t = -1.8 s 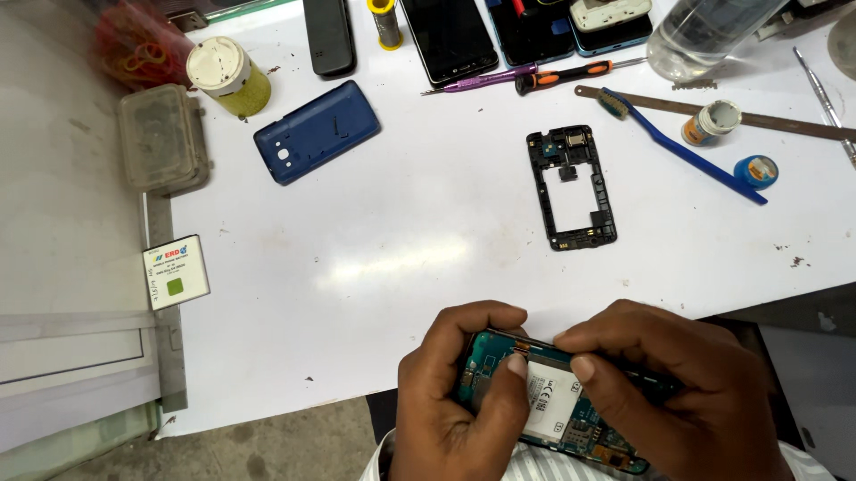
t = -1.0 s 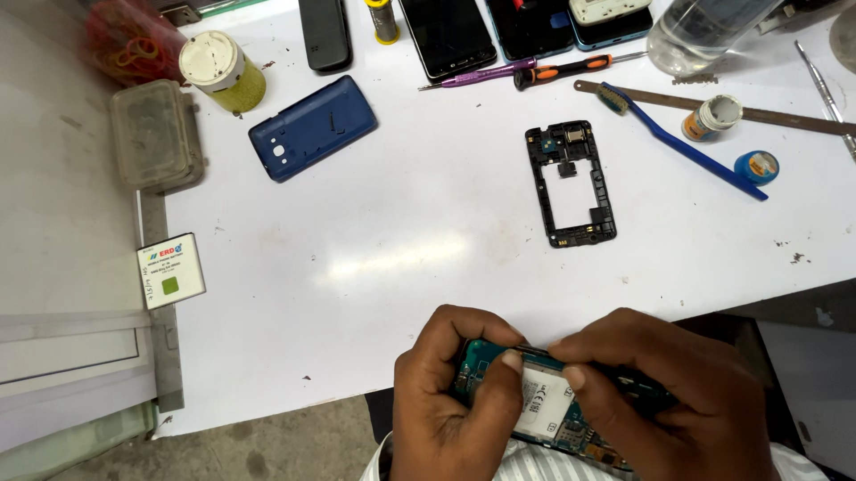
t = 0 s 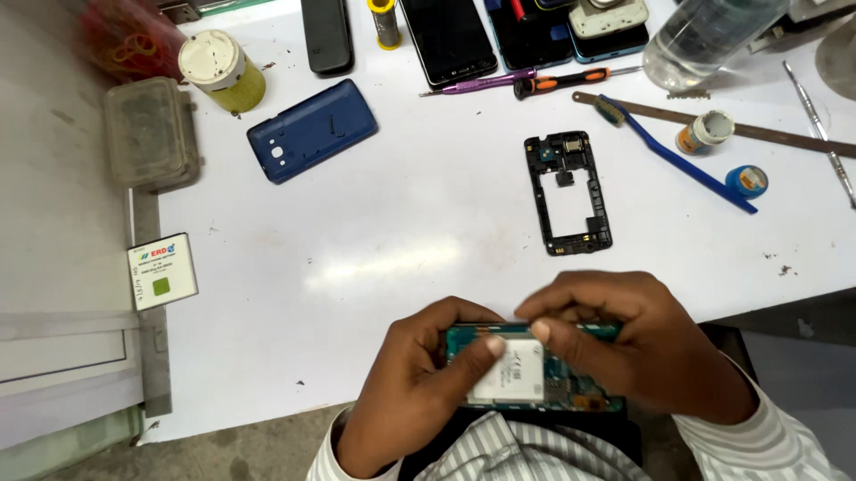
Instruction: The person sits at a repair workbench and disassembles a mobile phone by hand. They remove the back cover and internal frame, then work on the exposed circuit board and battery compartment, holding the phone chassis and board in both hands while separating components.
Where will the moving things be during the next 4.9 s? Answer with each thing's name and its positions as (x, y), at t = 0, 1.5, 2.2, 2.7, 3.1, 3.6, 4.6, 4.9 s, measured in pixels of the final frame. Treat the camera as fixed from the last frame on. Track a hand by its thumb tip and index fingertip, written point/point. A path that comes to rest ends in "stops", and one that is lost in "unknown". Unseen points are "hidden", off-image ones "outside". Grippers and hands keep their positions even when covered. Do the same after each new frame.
phone body with green circuit board: (532, 367) (439, 257) (446, 264) (445, 275) (458, 291) (465, 292) (474, 290) (474, 291)
black plastic phone midframe: (567, 192) (563, 216) (603, 205) (591, 223) (579, 235) (532, 258) (485, 278) (486, 279)
left hand: (499, 339)/(504, 334) (383, 248)/(462, 215) (396, 256)/(469, 224) (401, 267)/(462, 227) (437, 298)/(464, 237) (459, 312)/(468, 243) (485, 326)/(481, 253) (485, 326)/(483, 252)
right hand: (550, 331)/(533, 318) (610, 234)/(573, 198) (681, 219)/(602, 191) (669, 244)/(569, 233) (659, 259)/(563, 245) (570, 339)/(540, 259) (512, 363)/(511, 261) (513, 365)/(514, 261)

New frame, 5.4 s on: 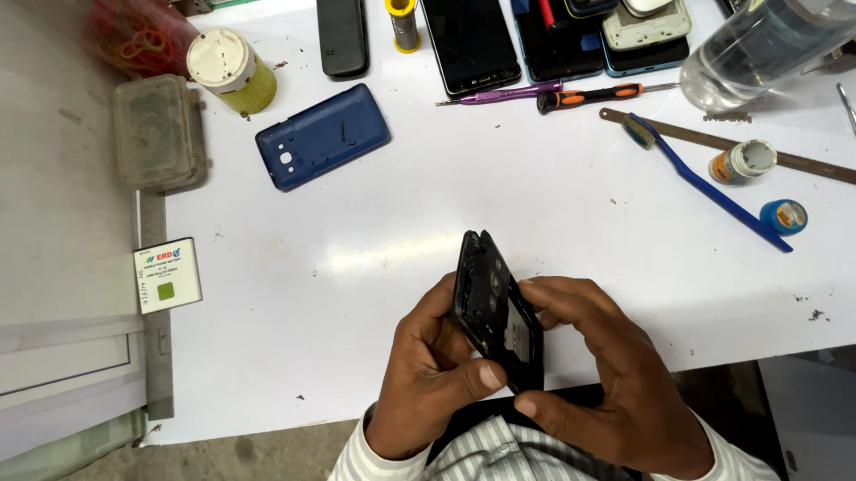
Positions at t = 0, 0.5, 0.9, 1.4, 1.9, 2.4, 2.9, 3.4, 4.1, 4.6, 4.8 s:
phone body with green circuit board: (491, 321) (506, 324) (496, 325) (488, 333) (493, 327) (508, 325) (513, 323) (512, 299) (525, 301) (514, 280) (511, 289)
black plastic phone midframe: (506, 315) (522, 320) (548, 305) (570, 296) (544, 313) (521, 321) (523, 321) (518, 299) (527, 299) (514, 279) (511, 288)
left hand: (499, 365)/(497, 276) (534, 381)/(506, 270) (500, 346)/(492, 273) (477, 343)/(495, 281) (494, 346)/(491, 277) (533, 370)/(501, 271) (531, 368)/(507, 277) (508, 331)/(521, 299) (499, 279)/(516, 254) (480, 208)/(498, 219) (485, 215)/(502, 225)
right hand: (521, 400)/(529, 285) (533, 397)/(531, 290) (587, 369)/(540, 289) (636, 334)/(540, 286) (584, 385)/(541, 299) (540, 405)/(534, 297) (531, 401)/(539, 294) (510, 367)/(556, 280) (580, 232)/(549, 236) (538, 200)/(518, 217) (530, 208)/(511, 228)

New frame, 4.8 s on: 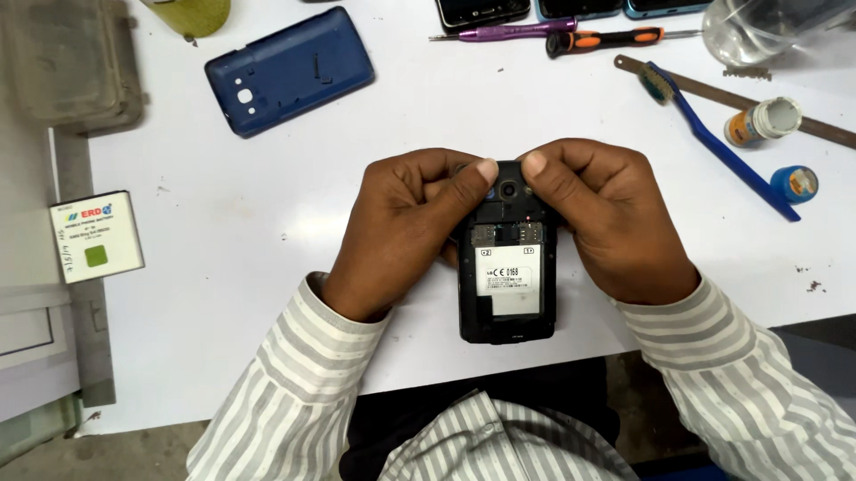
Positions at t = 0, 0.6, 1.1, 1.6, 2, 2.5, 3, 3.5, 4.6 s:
phone body with green circuit board: (508, 254) (506, 260) (523, 205) (539, 271) (544, 284) (528, 286) (521, 284) (487, 288) (446, 267)
black plastic phone midframe: (508, 253) (506, 260) (523, 202) (538, 277) (543, 288) (526, 290) (520, 288) (487, 288) (455, 260)
left hand: (484, 168)/(500, 182) (482, 175)/(498, 193) (459, 162)/(475, 146) (506, 271)/(514, 241) (502, 291)/(508, 270) (469, 292)/(471, 267) (459, 292)/(465, 267) (483, 326)/(462, 198) (365, 210)/(469, 179)
right hand: (535, 163)/(509, 186) (527, 174)/(511, 201) (550, 208)/(541, 198) (541, 289)/(551, 251) (535, 303)/(551, 269) (545, 309)/(568, 266) (554, 301)/(568, 266) (544, 263)/(514, 262) (496, 357)/(492, 315)

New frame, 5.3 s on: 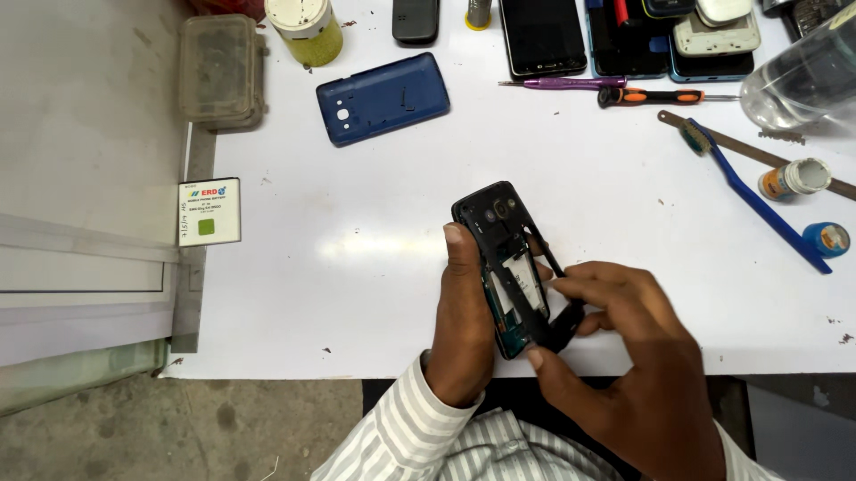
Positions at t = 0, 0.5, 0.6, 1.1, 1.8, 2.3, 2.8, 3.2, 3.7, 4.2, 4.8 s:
phone body with green circuit board: (500, 274) (475, 261) (458, 259) (446, 247) (474, 267) (484, 266) (460, 253) (430, 217) (412, 213) (414, 216) (472, 209)
black plastic phone midframe: (522, 267) (593, 211) (600, 207) (573, 225) (577, 217) (579, 212) (579, 200) (574, 187) stops
tiny dark power button: (411, 111) (411, 111) (411, 111) (411, 111) (411, 111) (411, 111) (411, 111) (411, 111) hidden hidden (524, 255)
left hand: (446, 231)/(540, 251) (457, 225)/(486, 218) (448, 226)/(471, 224) (431, 236)/(413, 205) (446, 254)/(417, 239) (426, 244)/(433, 230) (400, 265)/(398, 221) (396, 266)/(392, 205) (390, 279)/(381, 219) (413, 282)/(410, 218) (488, 269)/(475, 192)
right hand: (536, 350)/(558, 278) (628, 280)/(614, 252) (650, 267)/(609, 254) (649, 260)/(599, 262) (655, 251)/(612, 255) (647, 226)/(635, 217) (629, 215)/(643, 185) (511, 125)/(508, 110) (425, 109)/(426, 100) (474, 111)/(477, 98) (546, 265)/(538, 240)

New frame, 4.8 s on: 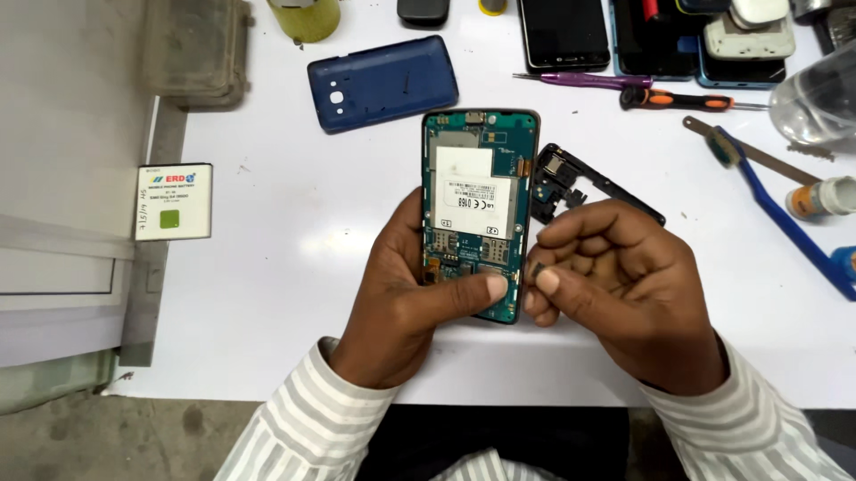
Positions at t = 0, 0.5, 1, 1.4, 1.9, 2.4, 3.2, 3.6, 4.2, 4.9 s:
phone body with green circuit board: (479, 214) (452, 214) (455, 214) (467, 216) (457, 215) (459, 213) (467, 218) (473, 222) (472, 223) (471, 229)
tiny dark power button: (538, 270) (532, 277) (525, 277) (522, 271) (529, 258) (526, 263) (518, 269) hidden hidden hidden
left hand: (497, 284)/(482, 194) (478, 284)/(464, 194) (485, 278)/(460, 215) (491, 285)/(464, 219) (483, 281)/(455, 214) (483, 278)/(457, 217) (493, 285)/(466, 218) (495, 286)/(471, 218) (494, 290)/(470, 225) (494, 293)/(472, 227)
right hand: (558, 280)/(549, 252) (550, 278)/(540, 272) (544, 275)/(535, 253) (539, 276)/(538, 248) (547, 263)/(538, 252) (548, 268)/(534, 252) (538, 267)/(535, 237) (533, 269)/(536, 239) (527, 277)/(530, 252) (528, 277)/(523, 256)

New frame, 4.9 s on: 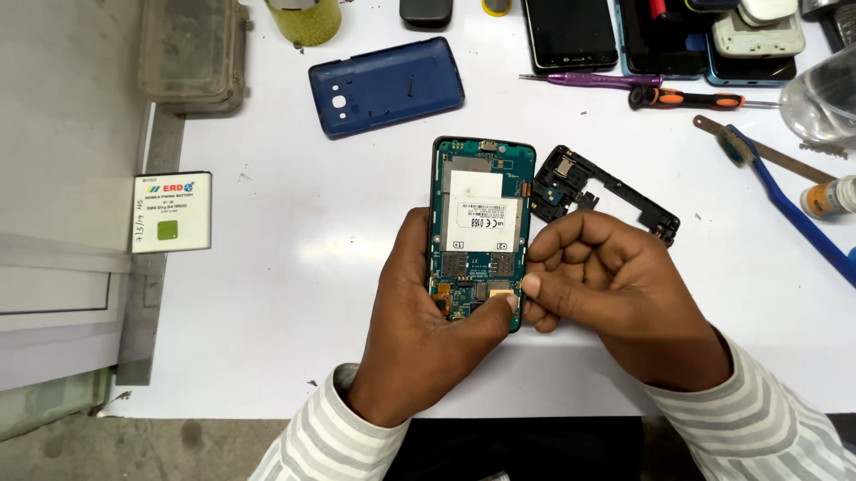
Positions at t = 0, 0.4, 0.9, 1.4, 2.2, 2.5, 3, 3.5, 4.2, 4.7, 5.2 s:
phone body with green circuit board: (481, 234) (474, 234) (454, 242) (460, 269) (456, 271) (453, 270) (450, 256) (477, 284) (510, 333) stops
thin dark volume button strip: (411, 84) (411, 84) (411, 84) (411, 84) (411, 84) (437, 86) (497, 89) (573, 252) (581, 299) stops
left hand: (507, 300)/(482, 232) (499, 285)/(474, 218) (432, 255)/(454, 233) (388, 215)/(424, 221) (449, 247)/(459, 248) (446, 244)/(465, 242) (440, 234)/(459, 224) (472, 278)/(484, 239) (506, 330)/(508, 296) (515, 340)/(510, 299) (511, 340)/(506, 300)
right hand: (540, 282)/(533, 261) (558, 263)/(535, 250) (510, 316)/(496, 300) (534, 222)/(519, 248) (442, 90)/(428, 72) (423, 95)/(418, 86) (511, 109)/(518, 98) (583, 265)/(579, 280) (595, 308)/(581, 322) (594, 302)/(575, 318) (588, 301)/(578, 302)

